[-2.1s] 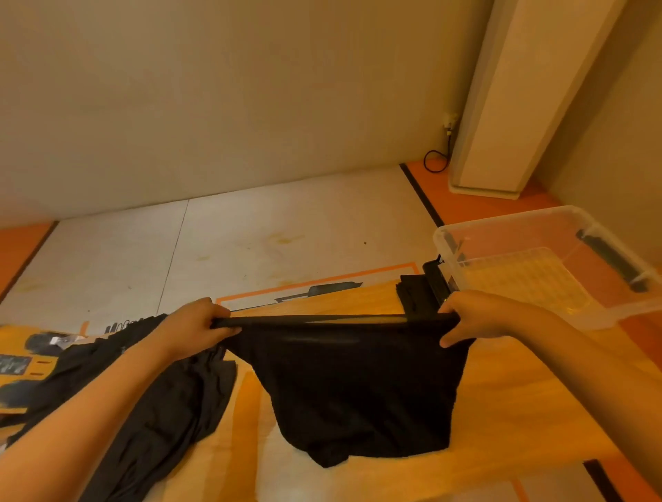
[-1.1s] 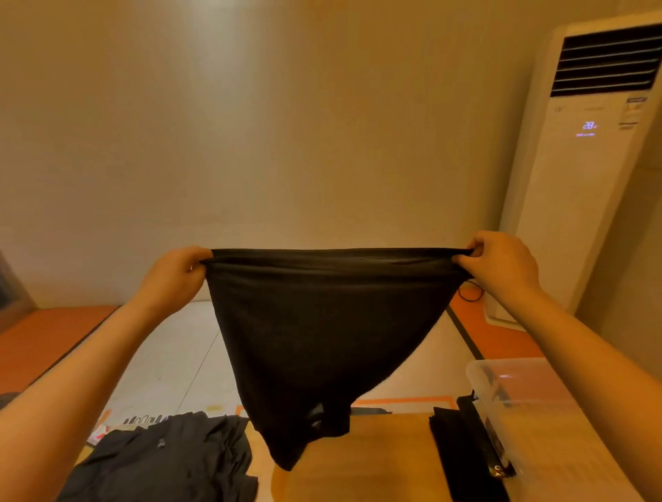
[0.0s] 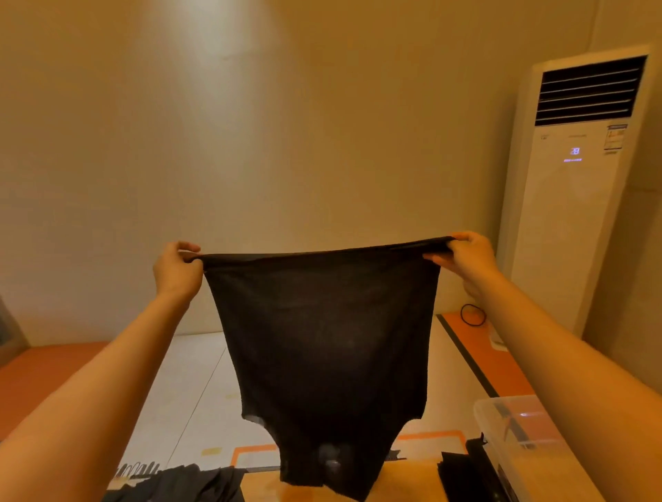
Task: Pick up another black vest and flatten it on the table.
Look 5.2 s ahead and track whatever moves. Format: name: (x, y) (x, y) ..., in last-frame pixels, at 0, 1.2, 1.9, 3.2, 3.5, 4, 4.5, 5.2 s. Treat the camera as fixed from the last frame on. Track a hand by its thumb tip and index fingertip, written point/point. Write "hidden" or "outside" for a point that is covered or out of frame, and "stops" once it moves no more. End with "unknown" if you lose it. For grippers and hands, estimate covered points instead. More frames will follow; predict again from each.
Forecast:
black vest: (329, 357) outside outside (341, 309) (318, 326) (330, 473) outside outside
left hand: (193, 264)/(197, 251) outside outside (207, 247)/(205, 246) (194, 303)/(194, 301) (196, 462)/(198, 458) outside outside
right hand: (444, 243)/(441, 240) outside outside (453, 229)/(454, 233) (454, 284)/(451, 286) (471, 432)/(471, 442) outside outside

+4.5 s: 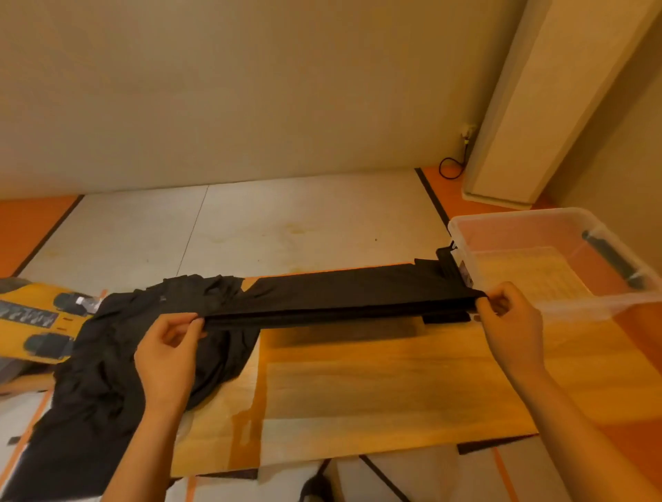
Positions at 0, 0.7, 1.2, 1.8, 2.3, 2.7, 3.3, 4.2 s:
black vest: (343, 297) (366, 381) (368, 359) (351, 326) (350, 338) (355, 361) (354, 378) (352, 371)
left hand: (199, 320)/(198, 315) (208, 485)/(211, 472) (222, 440)/(220, 414) (201, 365)/(209, 354) (193, 364)/(208, 362) (198, 379)/(213, 377) (205, 372)/(216, 370) (333, 373)/(337, 355)
right hand: (479, 299)/(482, 305) (518, 430)/(510, 424) (506, 405)/(503, 377) (476, 330)/(471, 325) (485, 326)/(476, 329) (488, 350)/(480, 360) (474, 344)/(467, 350) (389, 398)/(385, 388)

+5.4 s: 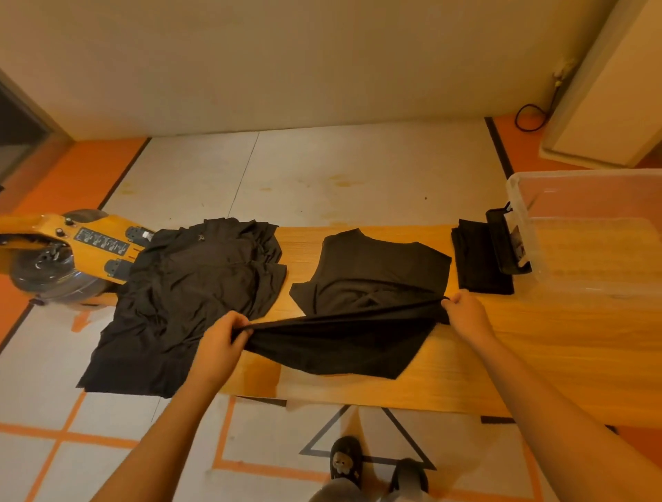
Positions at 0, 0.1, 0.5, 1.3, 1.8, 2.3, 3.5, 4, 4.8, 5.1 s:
black vest: (362, 308) (356, 303) (361, 281) (357, 179) (361, 69) (370, 106) (359, 280) (380, 83) (370, 301) (369, 291)
left hand: (248, 331)/(249, 330) (241, 301)/(241, 302) (229, 231)/(229, 226) (176, 50)/(181, 43) outside (180, 102)/(181, 100) (258, 312)/(261, 317) (168, 6)/(176, 11) (221, 339)/(230, 332) (226, 341)/(230, 315)
right hand: (444, 299)/(446, 303) (445, 274)/(446, 276) (517, 198)/(516, 195) outside outside (551, 20)/(541, 22) (479, 288)/(480, 283) outside (549, 329)/(548, 314) (535, 348)/(527, 307)

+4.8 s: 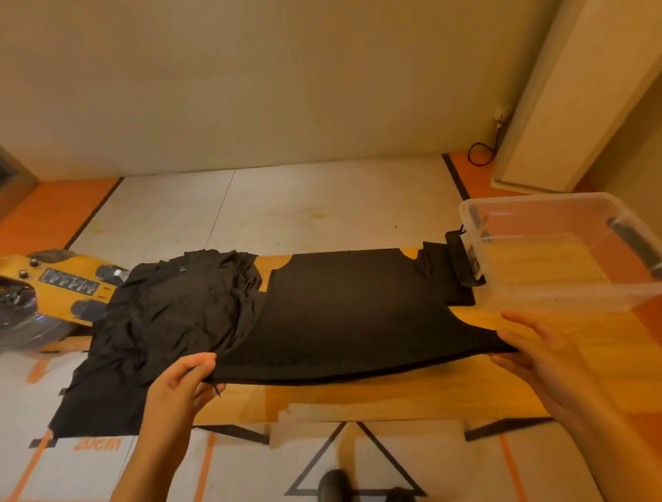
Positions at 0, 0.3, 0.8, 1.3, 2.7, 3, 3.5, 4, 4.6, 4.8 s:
black vest: (346, 316) (344, 306) (347, 293) (351, 344) (351, 314) (351, 323) (355, 347) (358, 356) (352, 307) (346, 290)
left hand: (208, 362)/(217, 355) (213, 363)/(216, 339) (180, 301)/(193, 298) (198, 338)/(206, 337) (304, 373)/(292, 344) (306, 405)/(289, 365) (283, 409)/(281, 394) (254, 478)/(271, 422) (231, 281)/(242, 272) (208, 250)/(211, 249)
right hand: (497, 329)/(495, 316) (484, 342)/(479, 312) (511, 279)/(501, 286) (509, 310)/(499, 322) (385, 372)/(390, 344) (382, 388)/(400, 359) (441, 441)/(412, 382) (461, 469)/(423, 410) (446, 281)/(438, 282) (451, 244)/(451, 254)

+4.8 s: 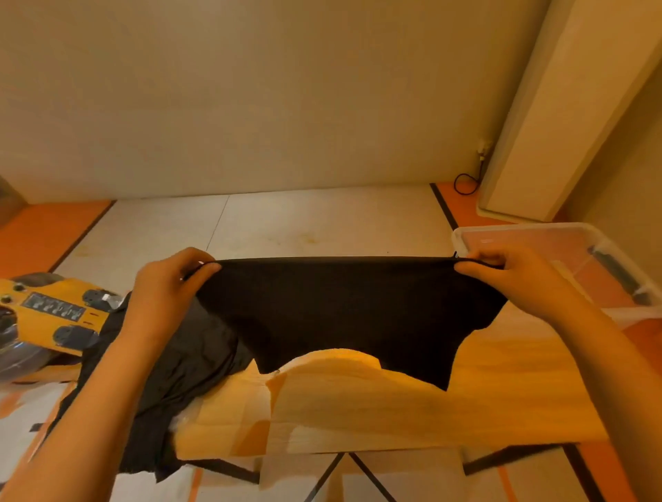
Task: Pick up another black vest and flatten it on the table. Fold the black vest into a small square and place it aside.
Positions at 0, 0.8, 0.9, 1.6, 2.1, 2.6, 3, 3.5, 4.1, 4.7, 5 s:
black vest: (354, 308) (281, 299) (313, 306) (376, 353) (341, 360) (346, 356) (347, 353) (345, 355) (345, 362) (354, 357) (356, 356)
left hand: (218, 270)/(223, 269) (202, 134)/(205, 132) (281, 148)/(284, 148) (347, 353)/(340, 323) (306, 380)/(295, 356) (313, 375)/(299, 353) (315, 368)/(303, 343) (314, 479)/(311, 413) (273, 479)/(303, 421) (287, 422)/(296, 433) (286, 395)/(287, 409)
right hand: (453, 265)/(453, 274) (374, 282)/(363, 304) (402, 302)/(387, 319) (434, 388)/(442, 361) (366, 390)/(372, 359) (380, 380)/(388, 367) (380, 375)/(388, 360) (395, 491)/(379, 404) (436, 488)/(398, 431) (417, 420)/(417, 424) (414, 396)/(414, 401)

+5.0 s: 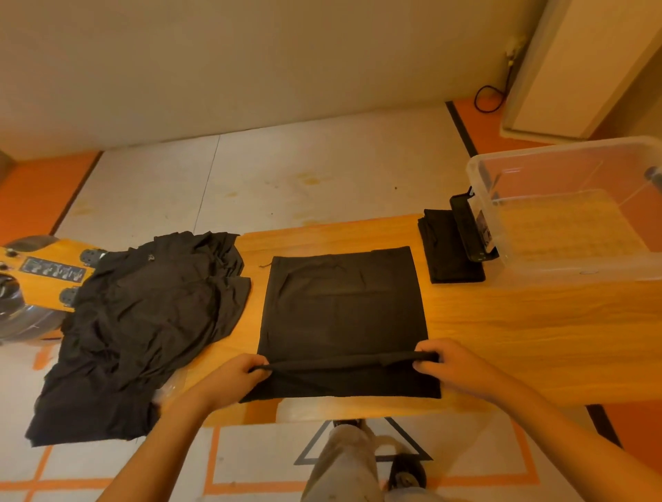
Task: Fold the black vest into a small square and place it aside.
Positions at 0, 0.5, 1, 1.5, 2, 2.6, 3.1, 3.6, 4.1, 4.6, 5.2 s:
black vest: (344, 323) (343, 298) stops
left hand: (268, 368)/(269, 384) (285, 253)/(288, 266) (276, 260)/(273, 259) (331, 296)/(323, 273) (310, 290)/(291, 271) (327, 318)/(317, 295) (291, 319)/(275, 297) (332, 286)/(330, 264) (331, 287)/(331, 266) (324, 277)/(309, 256) (316, 275)/(301, 256)
right hand: (411, 365)/(411, 371) (391, 261)/(410, 255) (407, 248)/(412, 249) (337, 293)/(342, 277) (386, 280)/(398, 263) (340, 320)/(345, 300) (404, 309)/(413, 294) (332, 286)/(336, 265) (335, 279)/(339, 262) (349, 275)/(356, 257) (374, 267)/(384, 248)

